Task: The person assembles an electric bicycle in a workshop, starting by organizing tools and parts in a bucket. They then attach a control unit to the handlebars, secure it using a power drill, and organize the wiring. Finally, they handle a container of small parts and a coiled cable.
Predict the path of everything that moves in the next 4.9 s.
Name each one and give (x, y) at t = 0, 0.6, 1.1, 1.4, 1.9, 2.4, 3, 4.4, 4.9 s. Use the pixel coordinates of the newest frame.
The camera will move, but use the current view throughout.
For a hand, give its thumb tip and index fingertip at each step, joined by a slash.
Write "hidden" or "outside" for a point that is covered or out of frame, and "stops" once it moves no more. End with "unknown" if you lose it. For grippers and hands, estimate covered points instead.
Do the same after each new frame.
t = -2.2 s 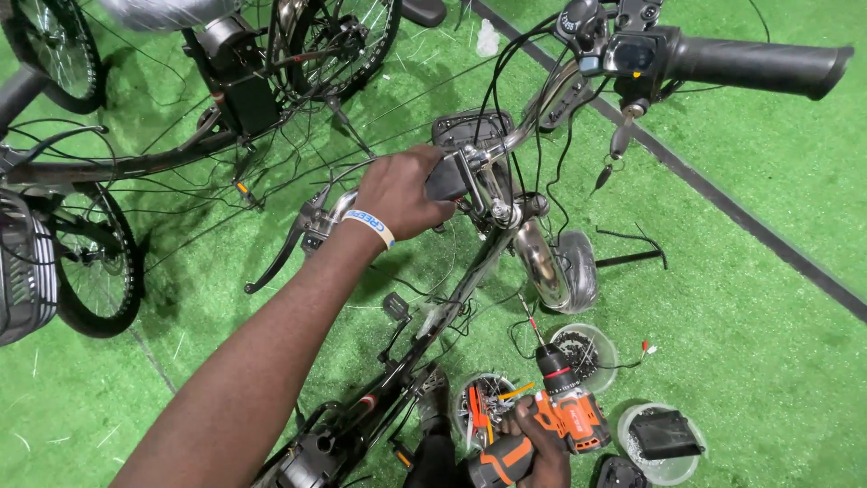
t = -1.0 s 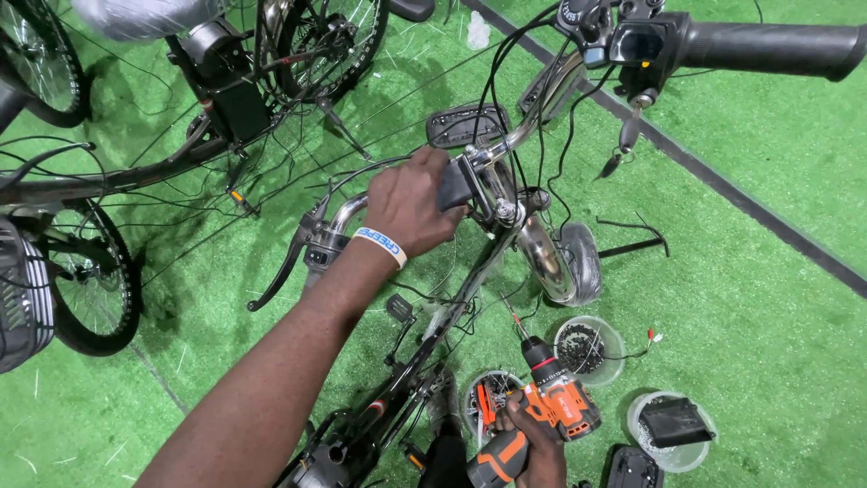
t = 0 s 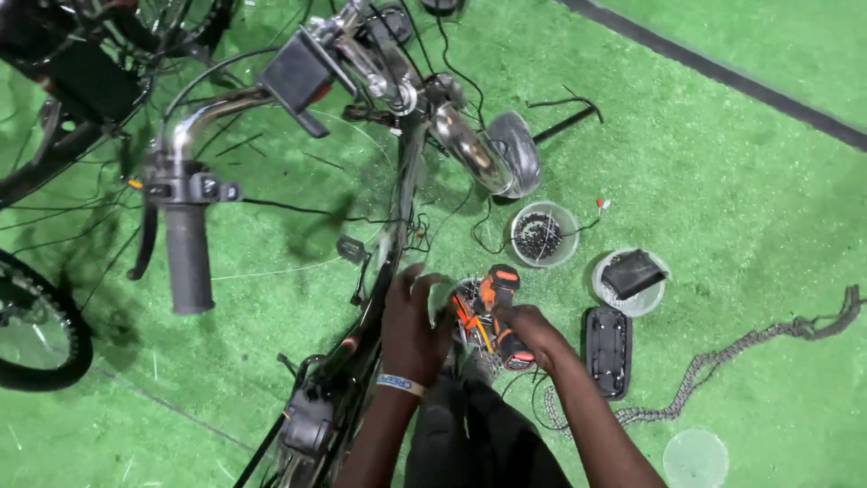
orange and black cordless drill: (504, 309) (533, 282) (544, 287) (524, 292) stops
long thin black cable: (318, 213) (318, 213) (318, 213) (353, 165) (311, 188) (351, 270) (283, 287) outside outside
left hand: (456, 308)/(441, 280) (444, 213)/(419, 160) (448, 223)/(436, 198) (439, 218)/(450, 216) (375, 218)/(372, 202) (244, 219)/(260, 187) (482, 395)/(481, 392) outside outside
right hand: (502, 311)/(500, 317) (526, 298)/(540, 296) (531, 301)/(551, 294) (514, 314)/(527, 303) (428, 311)/(428, 315) (521, 294)/(509, 312) (474, 221)/(485, 171) (336, 57)/outside (587, 108)/(575, 114)

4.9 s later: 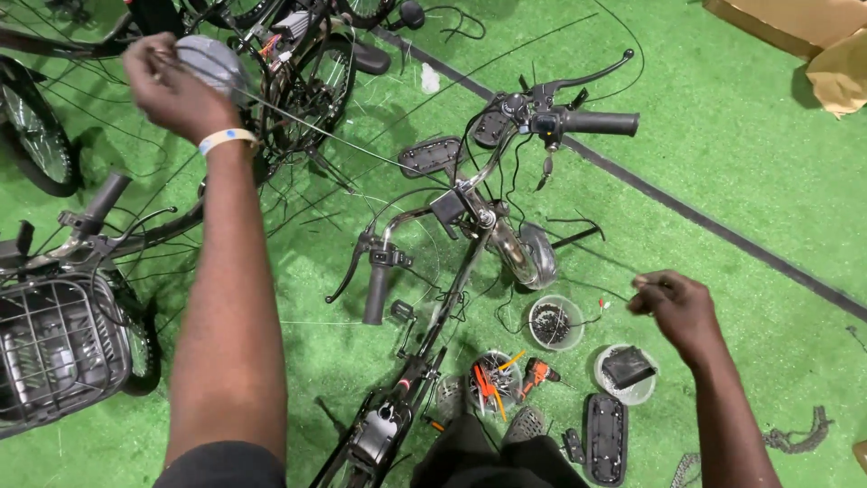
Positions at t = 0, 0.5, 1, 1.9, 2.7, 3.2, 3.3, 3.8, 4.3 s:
long thin black cable: (406, 169) (495, 211) (559, 328) (398, 171) (378, 118) (422, 174) (428, 175) (483, 242) (473, 306)
left hand: (150, 44)/(166, 39) (446, 231)/(462, 230) (507, 370)/(511, 375) (382, 210)/(406, 206) (362, 174)/(361, 153) (384, 172)/(392, 172) (393, 173)/(397, 174) (452, 173)/(464, 175) (446, 295)/(439, 288)
right hand: (644, 285)/(635, 284) (573, 195)/(543, 183) (620, 211)/(592, 213) (418, 131)/(407, 125) (396, 39)/(382, 44) (446, 144)/(441, 132) (477, 181)/(473, 173) (526, 306)/(524, 301) (509, 325)/(509, 320)

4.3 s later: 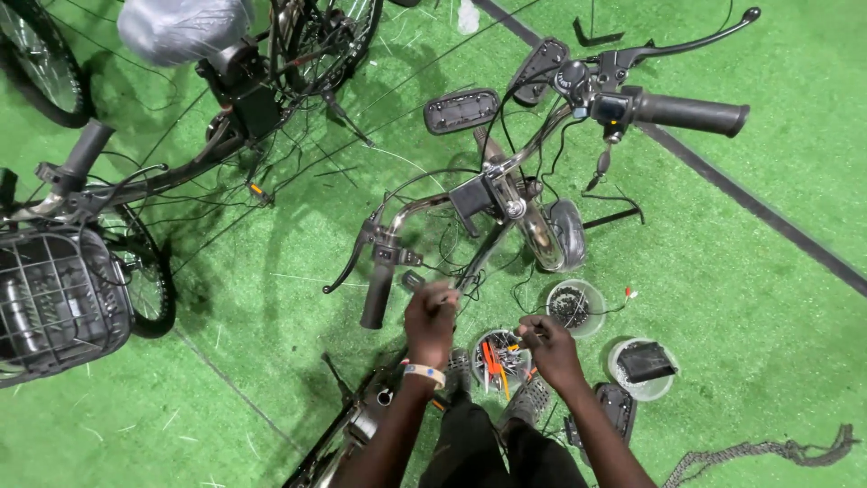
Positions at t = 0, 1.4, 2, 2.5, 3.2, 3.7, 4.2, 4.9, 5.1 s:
long thin black cable: (485, 309) (572, 374) (467, 332) (491, 329) (520, 355) (455, 305) (487, 300) (490, 280) (492, 268)
left hand: (455, 297)/(448, 288) (342, 322)/(354, 321) (479, 319)/(493, 318) (430, 296)/(420, 312) (479, 337)/(483, 344) (465, 311)/(464, 307) (500, 395)/(511, 395) (480, 345)/(497, 360) (467, 346)/(475, 345)
right hand: (524, 328)/(524, 322) (745, 403)/(729, 400) (504, 379)/(504, 372) (627, 402)/(649, 398) (709, 444)/(730, 415) (526, 358)/(517, 344) (613, 361)/(592, 355) (510, 345)/(501, 364) (494, 346)/(490, 361)

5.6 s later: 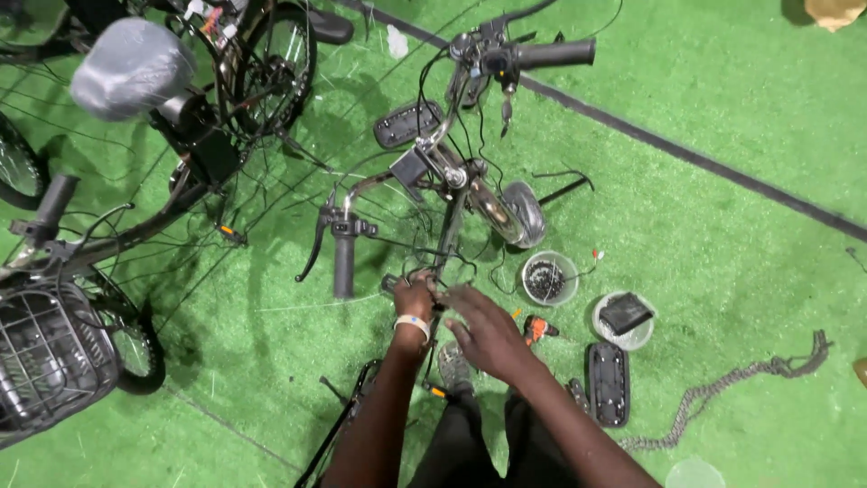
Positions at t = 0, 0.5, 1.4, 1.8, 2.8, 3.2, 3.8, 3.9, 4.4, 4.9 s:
long thin black cable: (427, 258) (410, 235) stops
small tub of tools and screws: (523, 324) (523, 324) (523, 324) (523, 324) (505, 286) (508, 296) (520, 307) (529, 302) (517, 298) (517, 298)
black wire with red and white connectors: (542, 282) (542, 282) (542, 282) (542, 282) (542, 282) (542, 282) (542, 282) (542, 282) (582, 232) (568, 241)
left hand: (418, 280)/(427, 278) (401, 250)/(367, 243) (530, 355)/(527, 352) (513, 333)/(507, 333) (454, 332)/(442, 330) (449, 342)/(444, 342) (473, 325)/(460, 321) (484, 313)/(472, 306) (533, 286)/(529, 274) (531, 290)/(528, 276)
right hand: (450, 320)/(446, 300) (519, 351)/(516, 338) (545, 309)/(545, 310) (541, 289)/(541, 295) (503, 334)/(507, 334) (507, 338)/(509, 343) (534, 328)/(537, 330) (542, 321)/(544, 322) (558, 272)/(561, 273) (546, 290)/(547, 284)

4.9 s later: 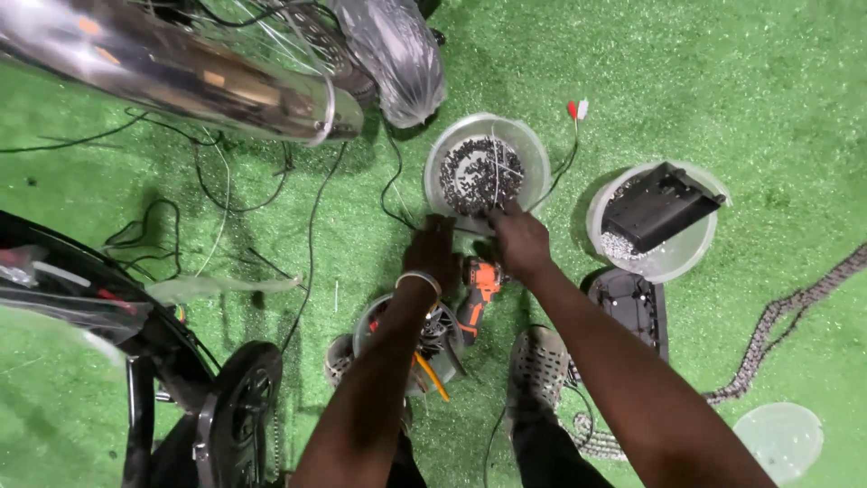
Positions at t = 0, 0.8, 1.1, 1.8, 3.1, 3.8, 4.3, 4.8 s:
clear tub of small black parts: (486, 171) (492, 192) (482, 230) (617, 96) outside outside hidden outside
black wire with red and white connectors: (467, 230) (300, 296) (284, 293) (284, 293) hidden hidden hidden hidden
left hand: (459, 255)/(452, 220) (338, 332)/(300, 306) (439, 279)/(403, 259) (513, 87)/(440, 42) unknown
right hand: (489, 246)/(490, 228) (517, 226)/(536, 223) (529, 264)/(538, 248) outside unknown

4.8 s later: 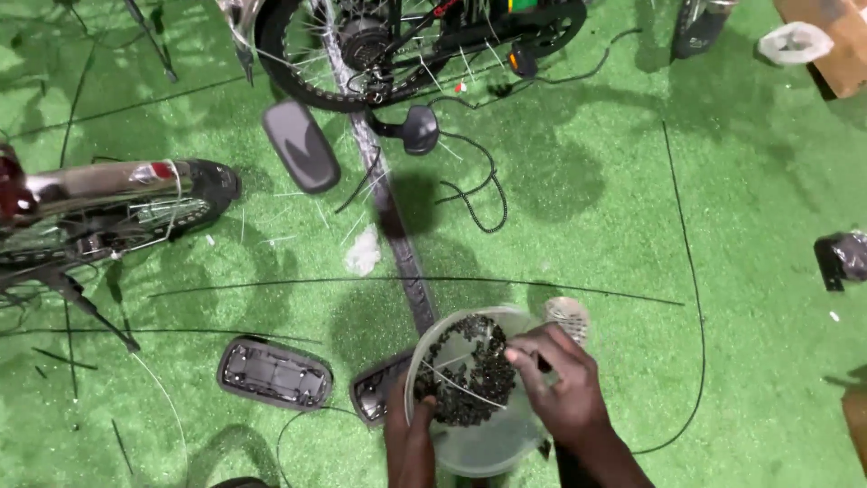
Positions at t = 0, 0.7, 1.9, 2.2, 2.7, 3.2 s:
clear tub of small black parts: (485, 390) (461, 280) (457, 295) (461, 304) (531, 358) outside
black spiral cable wrap: (477, 190) (483, 187) (519, 240) (522, 196) (468, 228) (405, 485)
left hand: (431, 405)/(416, 370) (438, 307)/(410, 301) (442, 328)/(415, 331) (446, 347)/(417, 341) (481, 391)/(456, 359) outside
right hand: (511, 357)/(511, 351) (470, 230)/(472, 219) (528, 307)/(519, 309) (534, 214)/(527, 220) (483, 243)/(480, 249) outside

